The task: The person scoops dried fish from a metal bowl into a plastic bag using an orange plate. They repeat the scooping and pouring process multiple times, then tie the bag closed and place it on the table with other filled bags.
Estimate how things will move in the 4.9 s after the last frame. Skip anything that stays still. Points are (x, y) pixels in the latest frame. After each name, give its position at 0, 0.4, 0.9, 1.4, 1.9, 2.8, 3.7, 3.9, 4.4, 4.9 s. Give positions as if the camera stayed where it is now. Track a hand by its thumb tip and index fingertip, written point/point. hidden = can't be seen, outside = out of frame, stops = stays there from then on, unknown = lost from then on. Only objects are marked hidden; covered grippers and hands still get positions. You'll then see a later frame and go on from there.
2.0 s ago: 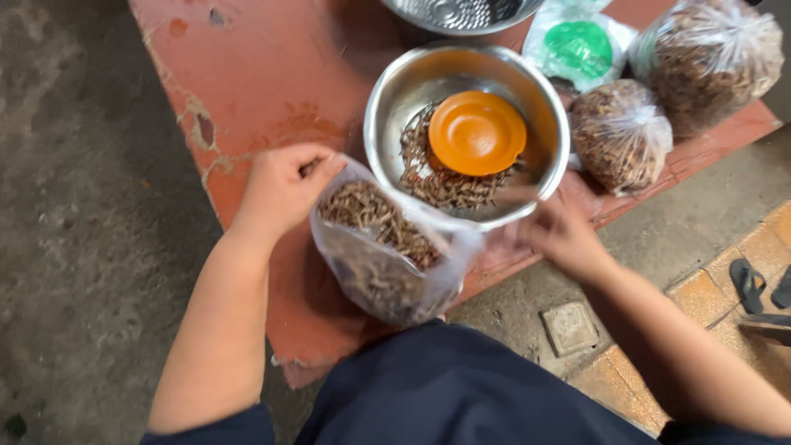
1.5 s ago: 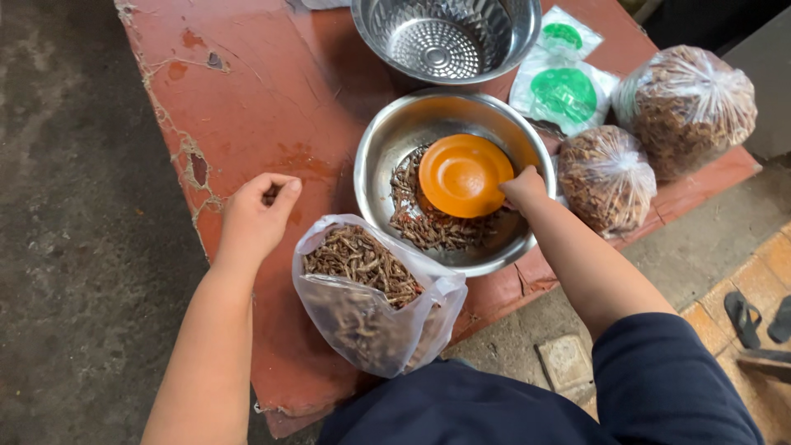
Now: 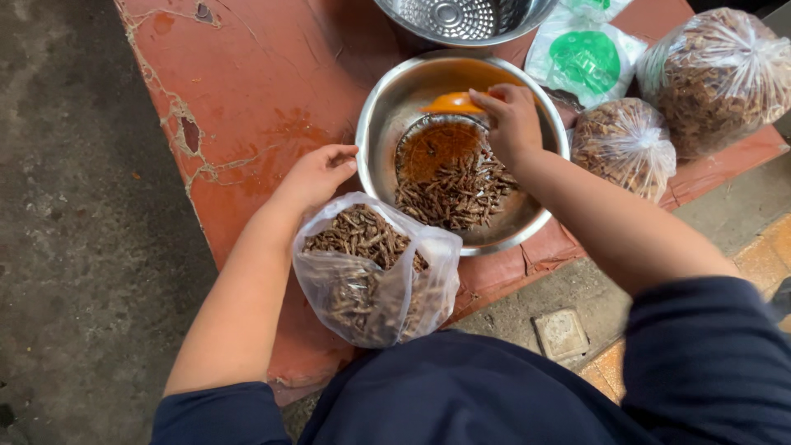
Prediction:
orange plastic plate: (457, 104) (472, 138) (485, 125) (516, 137) (489, 188) (455, 154) (508, 133) (516, 141) (493, 190) (480, 212)
stainless steel bowl: (461, 153) (461, 153) (456, 155) (467, 157) (485, 155) (487, 165) (460, 169) stops
left hand: (357, 163)/(359, 150) (301, 181)/(306, 167) (361, 187)/(356, 192) (379, 198)/(385, 192) (400, 201)/(406, 193) (403, 208)/(411, 201) (417, 293)/(395, 246) (408, 304)/(410, 261) (411, 391)/(434, 373) (325, 230)/(328, 184)
right hand: (489, 112)/(470, 93) (500, 129)/(484, 119) (519, 115)/(496, 100) (551, 118)/(540, 103) (523, 184)/(523, 175) (488, 164)/(487, 156) (549, 146)/(545, 142) (572, 147)/(562, 139) (542, 161)/(528, 157) (526, 173)/(511, 167)

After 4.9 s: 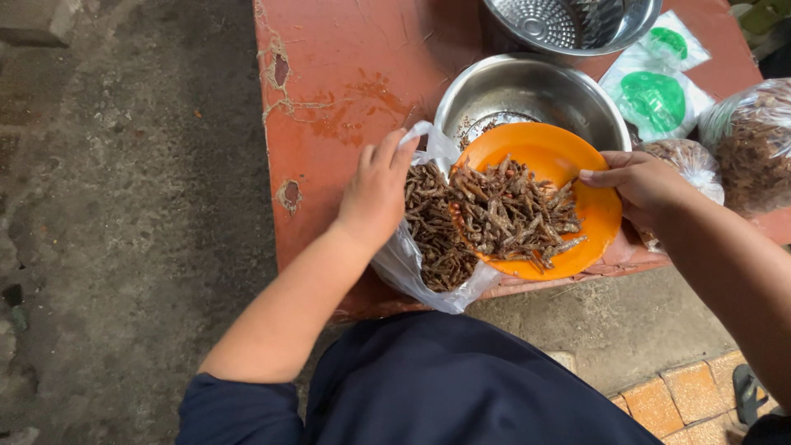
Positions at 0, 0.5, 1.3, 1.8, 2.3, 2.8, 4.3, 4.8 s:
orange plastic plate: (535, 200) (492, 167) (555, 91) (575, 153) (547, 190) (614, 176) outside hidden
stainless steel bowl: (531, 133) (531, 133) (531, 133) (531, 133) (531, 133) (517, 155) (560, 60) (602, 103)
clear plastic bag of dried fish: (430, 230) (433, 238) (429, 227) (423, 247) stops
left hand: (396, 179)/(415, 135) (390, 183)/(415, 116) (372, 175)/(396, 123) (382, 147)/(383, 131) (435, 75)/(433, 65) (435, 107)/(435, 100) (420, 102)/(425, 92) (410, 105)/(410, 91)
right hand: (586, 172)/(570, 167) (531, 133)/(527, 125) (622, 94)/(620, 71) (619, 169)/(623, 155) (592, 208)/(593, 195) (641, 209)/(641, 201) outside unknown

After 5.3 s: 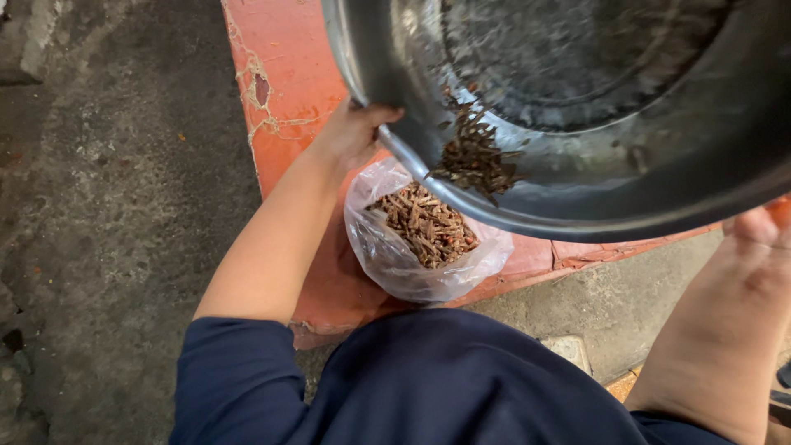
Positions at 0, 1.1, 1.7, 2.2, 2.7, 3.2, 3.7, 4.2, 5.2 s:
stainless steel bowl: (569, 80) (599, 109) (597, 102) (600, 100) (600, 97) (592, 104) (591, 97) (584, 83) (551, 80)
left hand: (398, 109)/(399, 98) (409, 122)/(412, 114) (404, 115)/(410, 100) (404, 113)/(410, 100) (404, 114)/(411, 97) (401, 117)/(408, 101) (401, 119)/(406, 105) (393, 118)/(398, 103) (397, 123)/(400, 113)

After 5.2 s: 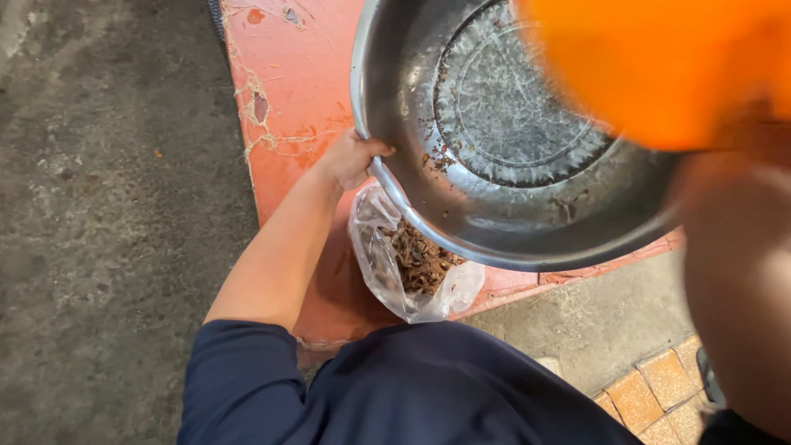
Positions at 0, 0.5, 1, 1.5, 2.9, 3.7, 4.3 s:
orange plastic plate: (655, 62) (477, 72) (456, 128) (464, 125) (479, 169) (672, 113) (540, 172)
stainless steel bowl: (531, 111) (549, 111) (559, 102) (564, 105) (559, 83) (540, 103) (533, 145)
left hand: (390, 148)/(391, 139) (391, 149)/(392, 139) (394, 146)/(397, 139) (396, 148)/(399, 140) (386, 134)/(391, 124) (445, 118)/(445, 119) (455, 135)/(454, 130)
right hand: (657, 137)/(695, 81) (532, 118)/(514, 65) (524, 138)/(507, 95) (523, 155)/(506, 125) (539, 181)/(536, 164) (712, 150)/(737, 128) (576, 183)/(584, 176)

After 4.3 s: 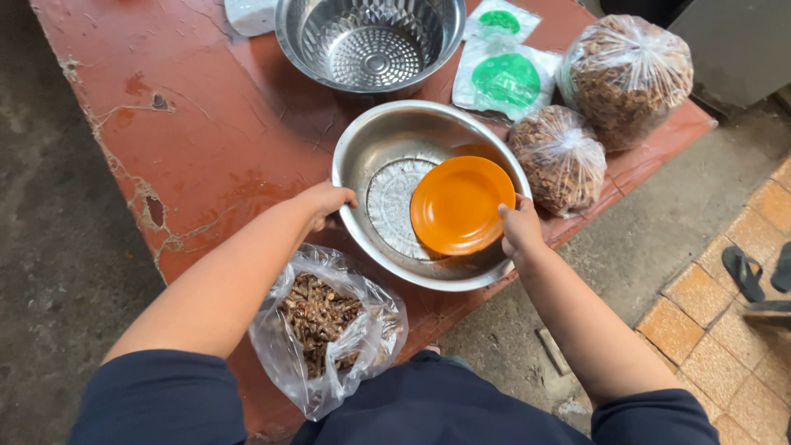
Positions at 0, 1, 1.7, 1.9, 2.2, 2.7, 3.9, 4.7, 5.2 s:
orange plastic plate: (462, 205) (429, 218) stops
stainless steel bowl: (431, 195) (411, 217) stops
clear plastic bag of dried fish: (328, 328) (328, 328) (338, 339) (344, 338) (349, 333) (362, 326) (356, 317) stops
left hand: (356, 202)/(357, 195) (287, 261)/(250, 220) (211, 315)/(218, 312) (217, 340)/(222, 339) (241, 362)/(193, 347) (350, 352)/(346, 323) (320, 343)/(306, 311) (344, 327)/(318, 317) (335, 322)/(335, 307)
right hand: (502, 205)/(509, 193) (427, 275)/(414, 232) (404, 346)/(413, 333) (419, 347)/(425, 333) (420, 346)/(426, 334) (429, 384)/(412, 300) (361, 316)/(366, 292) (359, 304)/(365, 295) (376, 315)/(376, 300)

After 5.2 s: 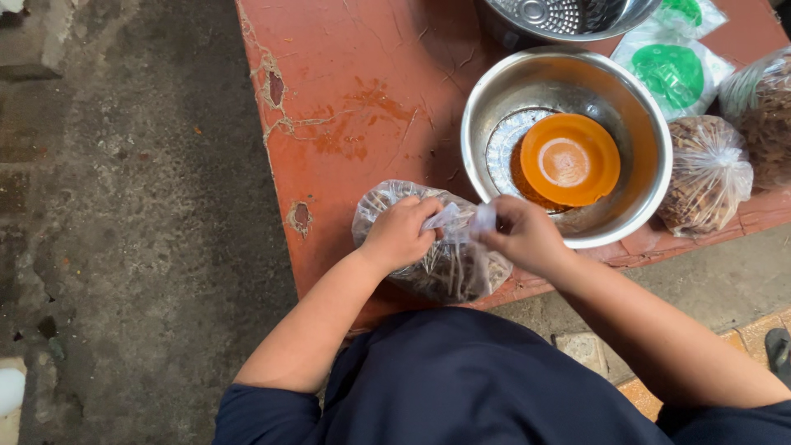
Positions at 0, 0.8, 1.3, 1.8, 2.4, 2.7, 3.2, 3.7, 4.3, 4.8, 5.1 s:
left hand: (431, 230)/(436, 217) (447, 247)/(435, 210) (451, 238)/(440, 219) (444, 210)/(433, 205) (432, 234)/(442, 190) (429, 230)/(441, 201) (436, 237)/(437, 208) (440, 253)/(437, 227) (405, 255)/(402, 254) (410, 240)/(413, 247) (395, 234)/(398, 246)
right hand: (475, 236)/(475, 224) (456, 223)/(461, 211) (453, 227)/(462, 222) (451, 236)/(461, 227) (462, 236)/(443, 224) (458, 235)/(452, 238) (447, 236)/(442, 228) (451, 224)/(448, 233) (474, 226)/(472, 220) (449, 218)/(455, 225) (461, 208)/(466, 217)

